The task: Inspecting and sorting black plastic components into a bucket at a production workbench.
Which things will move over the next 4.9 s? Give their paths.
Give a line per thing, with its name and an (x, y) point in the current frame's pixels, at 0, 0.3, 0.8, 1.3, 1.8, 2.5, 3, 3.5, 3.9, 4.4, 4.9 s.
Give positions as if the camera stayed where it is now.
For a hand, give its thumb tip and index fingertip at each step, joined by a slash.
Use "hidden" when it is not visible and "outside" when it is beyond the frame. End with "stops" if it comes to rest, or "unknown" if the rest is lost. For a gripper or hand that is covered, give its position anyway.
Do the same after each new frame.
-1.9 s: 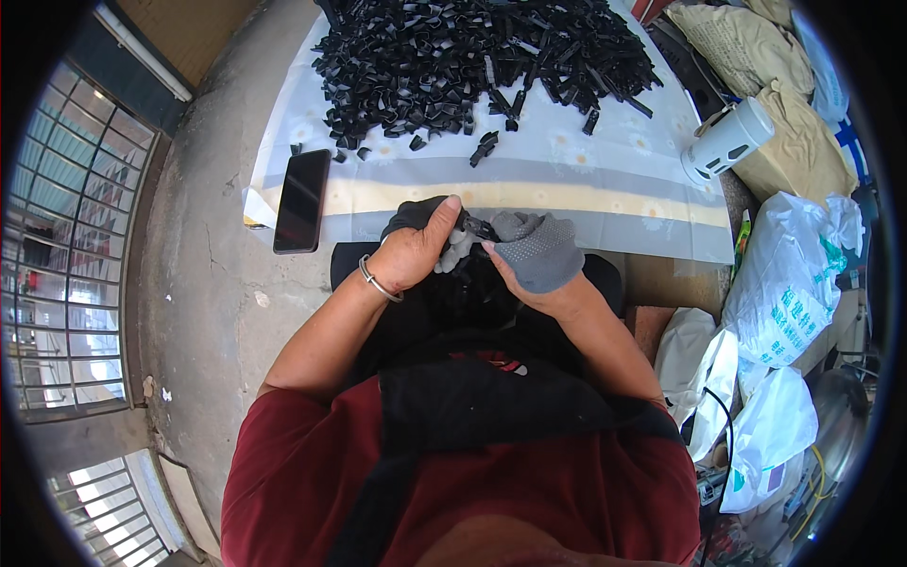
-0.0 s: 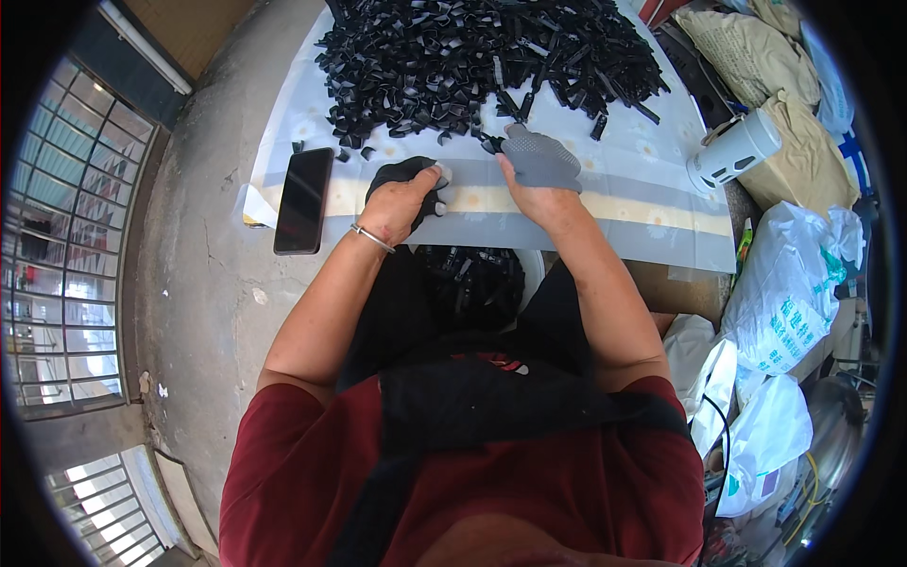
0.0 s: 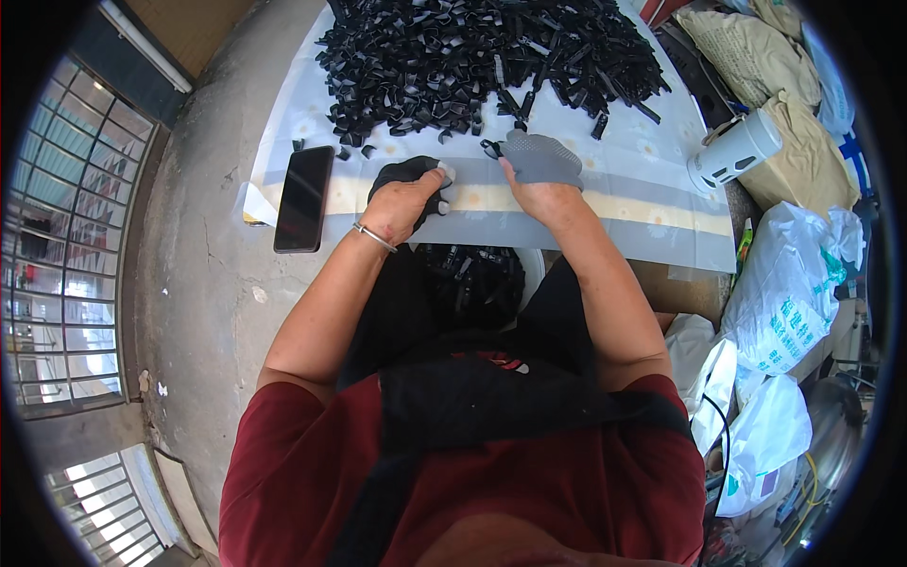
pile of black plastic parts: (482, 64) (482, 64) (482, 64) (482, 64) (482, 64) (482, 64) (493, 30) (505, 46) (505, 59) (493, 60) (446, 135)
long black plastic component: (490, 147) (492, 167) (504, 175) (482, 237) (482, 234) hidden hidden hidden hidden hidden hidden
left hand: (435, 168)/(442, 184) (464, 198)/(467, 197) (464, 171)/(454, 144) (469, 249)/(459, 227) (455, 209)/(458, 237) (431, 168)/(413, 149) (454, 58)/(449, 44) (456, 115)/(457, 96) (446, 121)/(456, 107) (438, 115)/(439, 104) (432, 119)/(437, 103)
right hand: (506, 160)/(512, 152) (510, 177)/(514, 165) (516, 191)/(520, 186) (477, 255)/(475, 230) (496, 251)/(498, 229) (554, 161)/(560, 144) (622, 72)/(628, 69) (558, 98)/(565, 94) (568, 120)/(563, 109) (582, 181)/(589, 161) (586, 169)/(591, 155)

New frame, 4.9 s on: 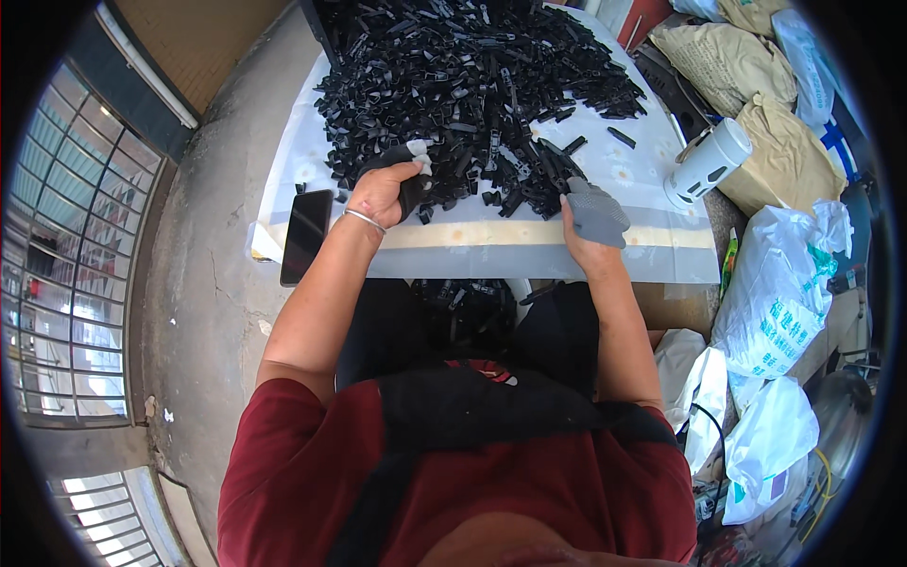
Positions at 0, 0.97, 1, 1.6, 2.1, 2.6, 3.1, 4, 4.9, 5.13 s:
long black plastic component: hidden (508, 286) (507, 288) (483, 325) (475, 352) (473, 349) hidden hidden hidden hidden
left hand: (419, 161)/(424, 146) (489, 301)/(497, 297) (488, 302)/(494, 298) (473, 315)/(491, 326) (458, 330)/(460, 333) (466, 335)/(461, 342) (440, 292)/(427, 293) (453, 313)/(446, 304) (464, 307)/(466, 303) (464, 302)/(462, 299)
right hand: (564, 199)/(569, 186) (505, 295)/(516, 299) (503, 296)/(514, 299) (473, 328)/(483, 321) (481, 368)/(492, 359) (478, 358)/(490, 356) (499, 342)/(503, 340) (488, 325)/(490, 325) (551, 220)/(557, 212) (511, 207)/(521, 201)

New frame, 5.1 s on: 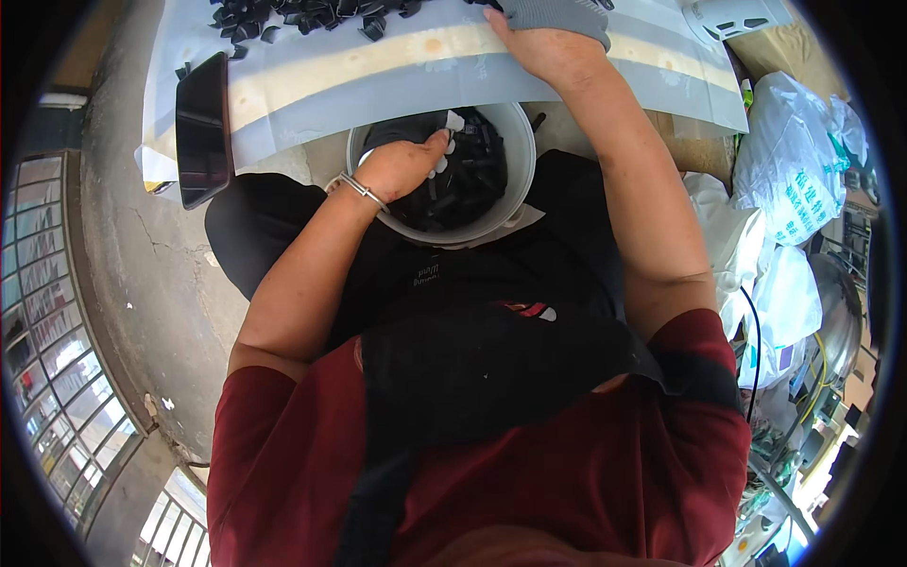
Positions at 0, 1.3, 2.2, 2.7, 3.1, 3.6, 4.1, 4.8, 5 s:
white plastic bucket: (441, 170) (441, 170) (441, 170) (441, 170) (457, 162) (464, 158) (463, 159) stops
long black plastic component: hidden (476, 143) (476, 150) (449, 136) hidden hidden hidden hidden hidden
left hand: (449, 149)/(442, 146) (457, 164)/(456, 156) (454, 120)/(445, 141) (442, 118)/(435, 117) (400, 135)/(375, 144) (442, 207)/(445, 191) (409, 180)/(415, 162) (412, 192)/(416, 176) (415, 170)/(419, 149)
right hand: (506, 13)/(518, 7) (500, 155)/(492, 131) (491, 170)/(503, 161) (468, 145)/(475, 129) (550, 141)/(551, 138) (532, 149)/(535, 145) (530, 151)/(535, 145) (537, 126)/(537, 119) (534, 128)/(536, 123)

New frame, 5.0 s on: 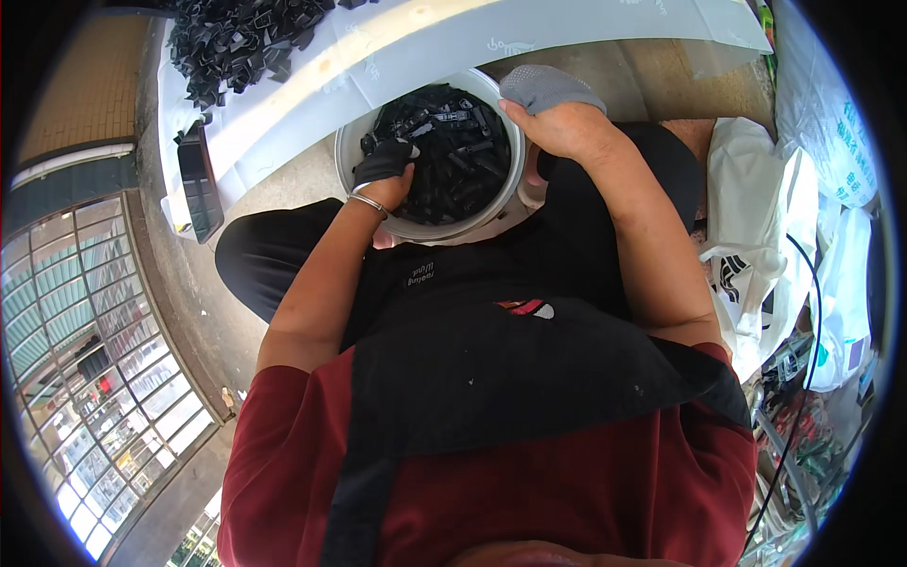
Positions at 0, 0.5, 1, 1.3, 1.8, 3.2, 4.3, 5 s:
white plastic bucket: (431, 153) (427, 154) (434, 152) (438, 159) (459, 237) (421, 168) stops
left hand: (416, 167)/(416, 146) (470, 209)/(474, 193) (350, 146)/(334, 137) (362, 143)/(363, 174) (375, 193)/(367, 169) (463, 174)/(456, 160) (372, 10)/outside (371, 16)/(364, 4)
right hand: (505, 100)/(516, 93) (510, 113)/(520, 110) (575, 55)/(581, 53) (583, 60)/(592, 58) (547, 35)/(547, 29) (500, 131)/(501, 124) outside (428, 2)/outside

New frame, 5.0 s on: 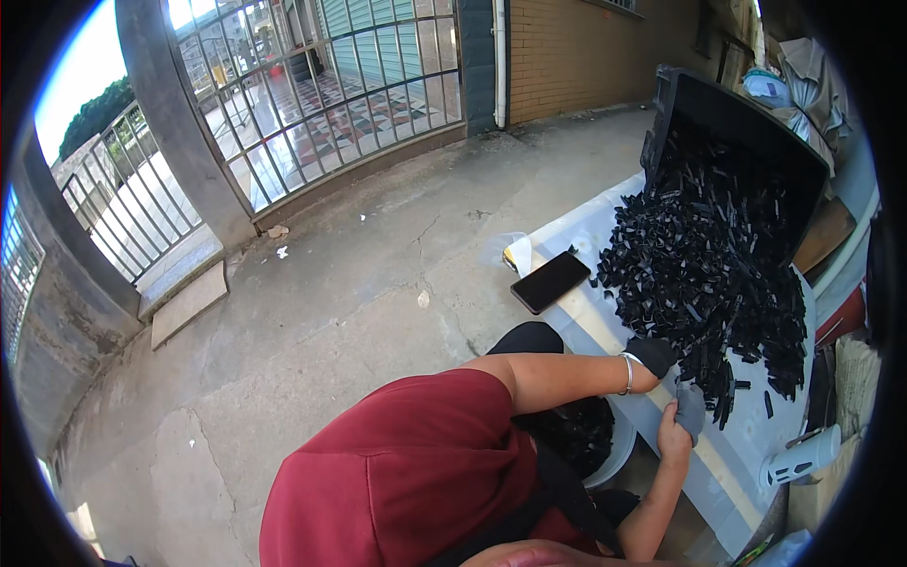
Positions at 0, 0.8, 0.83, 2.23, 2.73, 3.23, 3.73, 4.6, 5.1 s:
long black plastic component: hidden (649, 392) (649, 392) (661, 382) (645, 381) (638, 389) (625, 398) hidden hidden
left hand: (660, 369)/(667, 361) (652, 385)/(648, 396) (652, 385)/(648, 395) (653, 377)/(639, 393) (625, 364)/(627, 346) (638, 365)/(625, 372) (635, 388)/(620, 389) (629, 388)/(629, 378) (630, 392)/(636, 398)
right hand: (676, 401)/(682, 392) (639, 401)/(646, 388) (637, 400)/(645, 388) (662, 378)/(664, 386) (644, 393)/(649, 388) (640, 406)/(646, 404) (619, 405)/(630, 396) (689, 410)/(700, 398) (701, 410)/(709, 402)

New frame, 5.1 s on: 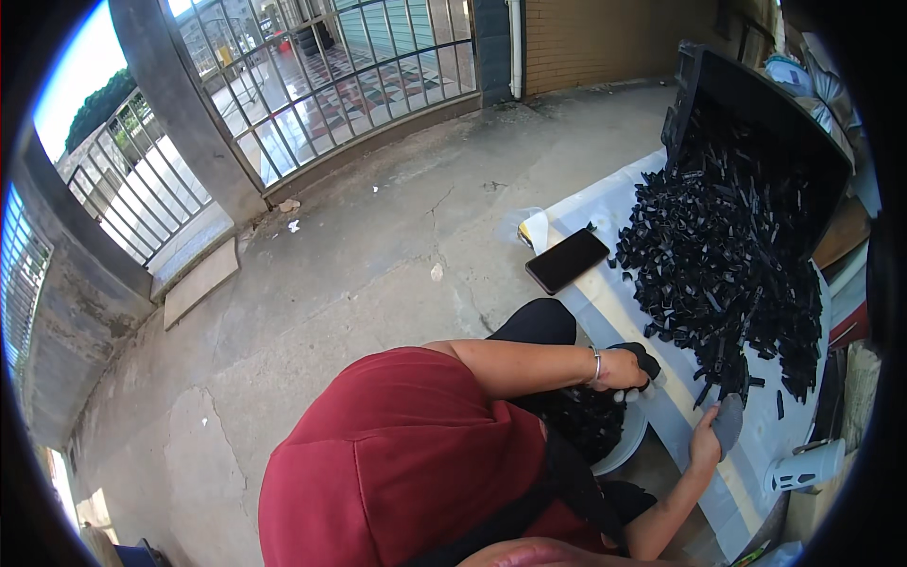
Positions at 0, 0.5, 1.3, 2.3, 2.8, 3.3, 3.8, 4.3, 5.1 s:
long black plastic component: (703, 394) (658, 409) (639, 389) hidden hidden hidden hidden hidden hidden
long black plastic component: hidden hidden (703, 394) (656, 385) (645, 377) (646, 381) hidden hidden hidden
long black plastic component: hidden hidden hidden hidden hidden hidden hidden (671, 375) (650, 372)
left hand: (644, 383)/(649, 389) (650, 403)/(639, 405) (634, 377)/(633, 372) (633, 360)/(639, 337) (640, 370)/(621, 379) (648, 361)/(630, 374) (644, 339)/(639, 322) (640, 338)/(634, 332) (651, 353)/(635, 369)
right hand: (713, 406)/(722, 397) (644, 410)/(656, 400) (633, 400)/(642, 395) (645, 394)/(653, 381) (638, 386)/(649, 381) (636, 401)/(653, 391) (677, 378)/(689, 371) (678, 393)/(686, 389) (644, 383)/(653, 378)

